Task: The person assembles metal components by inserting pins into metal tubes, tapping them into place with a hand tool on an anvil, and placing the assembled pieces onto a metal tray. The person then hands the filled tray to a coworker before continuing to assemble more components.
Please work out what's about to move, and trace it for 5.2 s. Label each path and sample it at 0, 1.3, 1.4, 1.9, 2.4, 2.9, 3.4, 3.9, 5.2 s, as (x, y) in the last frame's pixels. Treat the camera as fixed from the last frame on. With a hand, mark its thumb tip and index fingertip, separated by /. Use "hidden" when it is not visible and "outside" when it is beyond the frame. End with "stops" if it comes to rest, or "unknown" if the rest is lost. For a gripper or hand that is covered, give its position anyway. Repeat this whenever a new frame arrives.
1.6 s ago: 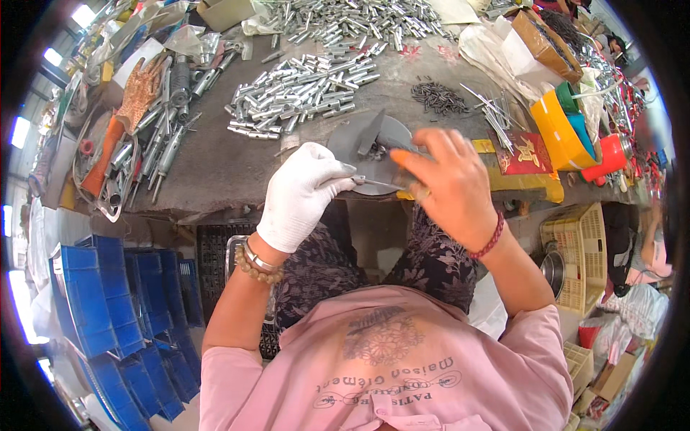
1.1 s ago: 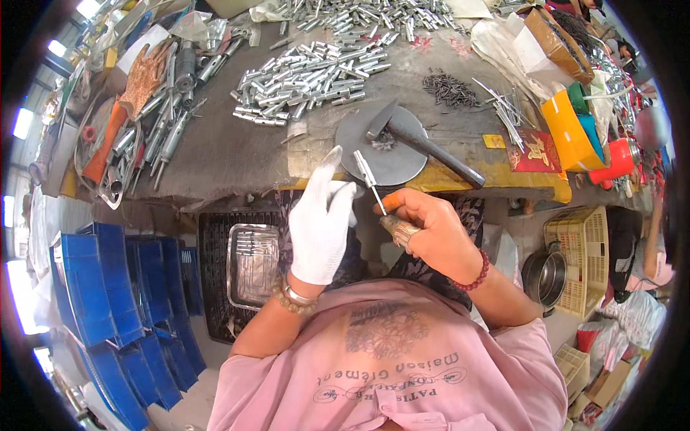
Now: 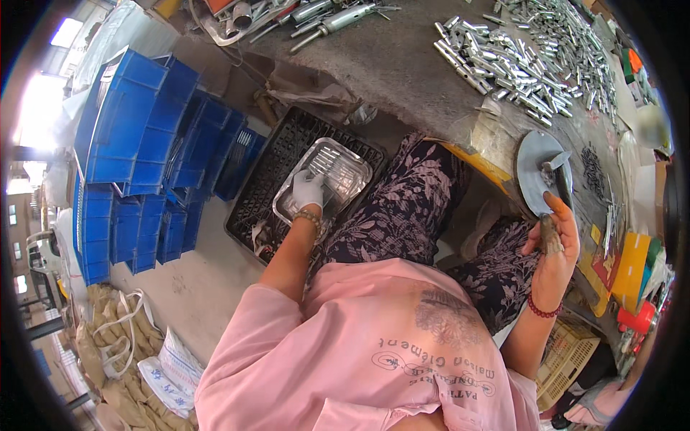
silver metal tube: hidden hidden (453, 73) (508, 141) (521, 176) (515, 176) (512, 174) (515, 176) (517, 169)
thin metal rod: hidden hidden hidden (608, 223) (544, 206) (536, 198) (531, 194) (540, 202) hidden
left hand: (320, 173)/(307, 169) (451, 91)/(446, 73) (450, 93)/(449, 76) (506, 130)/(505, 122) (511, 180)/(520, 172) (507, 181)/(515, 171) stops
right hand: (547, 219)/(545, 195) (538, 267)/(541, 246) (569, 254)/(578, 238) (597, 229)/(603, 227) (547, 225)/(555, 221) (542, 216)/(546, 212) (538, 206)/(539, 201) (575, 199)/(575, 185) (538, 192)/(543, 159)

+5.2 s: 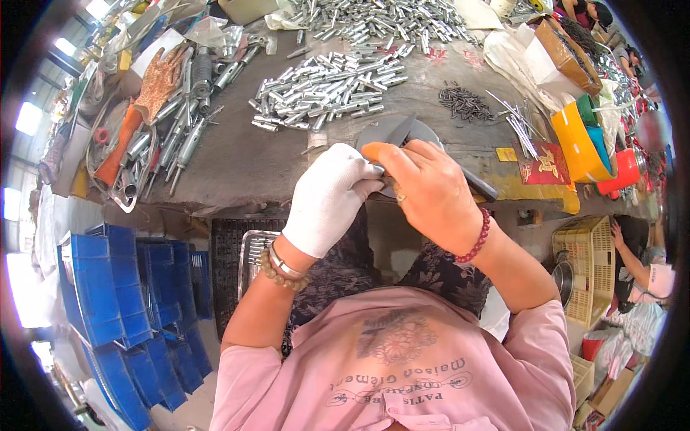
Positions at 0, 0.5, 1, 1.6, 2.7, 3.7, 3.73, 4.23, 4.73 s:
silver metal tube: (372, 170) (375, 178) (375, 178) (380, 179) (261, 272) hidden hidden hidden hidden
thin metal rod: hidden (414, 178) (412, 175) (397, 213) hidden hidden hidden hidden hidden
silver metal tube: hidden hidden hidden hidden hidden hidden hidden (302, 142) (374, 176)
thin metal rod: hidden hidden hidden hidden hidden hidden hidden (515, 131) (497, 134)
left hand: (371, 185)/(367, 177) (370, 188)/(367, 176) (366, 189)/(366, 177) (358, 192)/(349, 164) (265, 267)/(256, 269) (271, 136)/(263, 121) (270, 137)/(261, 122) (293, 150)/(290, 141) (369, 186)/(371, 174)
right hand: (397, 178)/(372, 151) (454, 185)/(439, 147) (453, 180)/(427, 149) (411, 241)/(404, 220) (444, 188)/(431, 160) (442, 212)/(427, 191) (442, 217)/(428, 195) (517, 144)/(521, 138) (500, 145)/(505, 133)

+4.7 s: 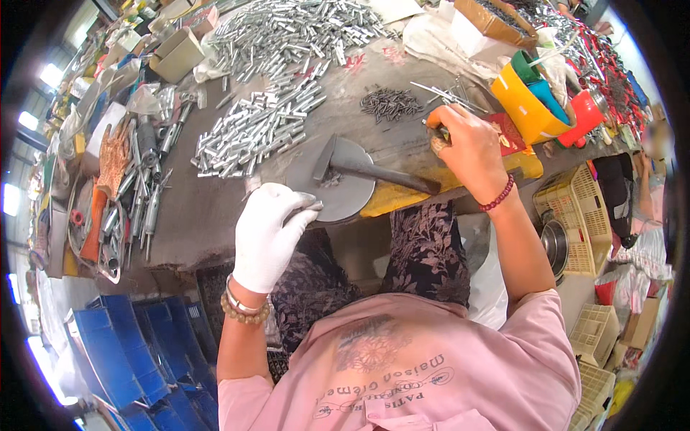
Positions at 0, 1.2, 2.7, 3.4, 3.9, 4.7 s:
hammer: (365, 170) (365, 170) (365, 170) (365, 170) (355, 179) (361, 175)
thin metal rod: (429, 125) (330, 203) (332, 202) (341, 199) (348, 196) (341, 209)
right hand: (436, 135)/(438, 122) (350, 203)/(350, 202) (339, 194)/(302, 167) (334, 206)/(293, 185) (388, 194)/(351, 169) (372, 210)/(362, 198)

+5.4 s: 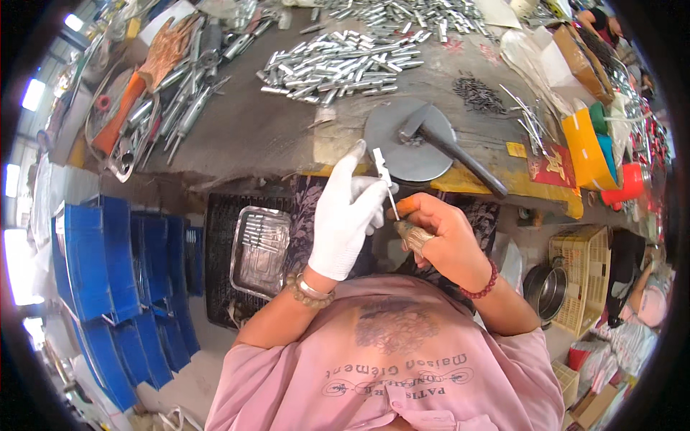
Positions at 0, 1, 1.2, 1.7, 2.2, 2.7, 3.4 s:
silver metal tube: (382, 168) (252, 253) hidden hidden hidden hidden hidden
left hand: (377, 185)/(359, 148) (253, 249)/(243, 249) (245, 248)/(242, 249) (292, 106)/(280, 89) (246, 91)/(258, 81) unknown
right hand: (409, 238)/(394, 219) (405, 229)/(388, 207) (406, 236)/(391, 214) (396, 243)/(385, 221) (625, 223)/(640, 207) unknown

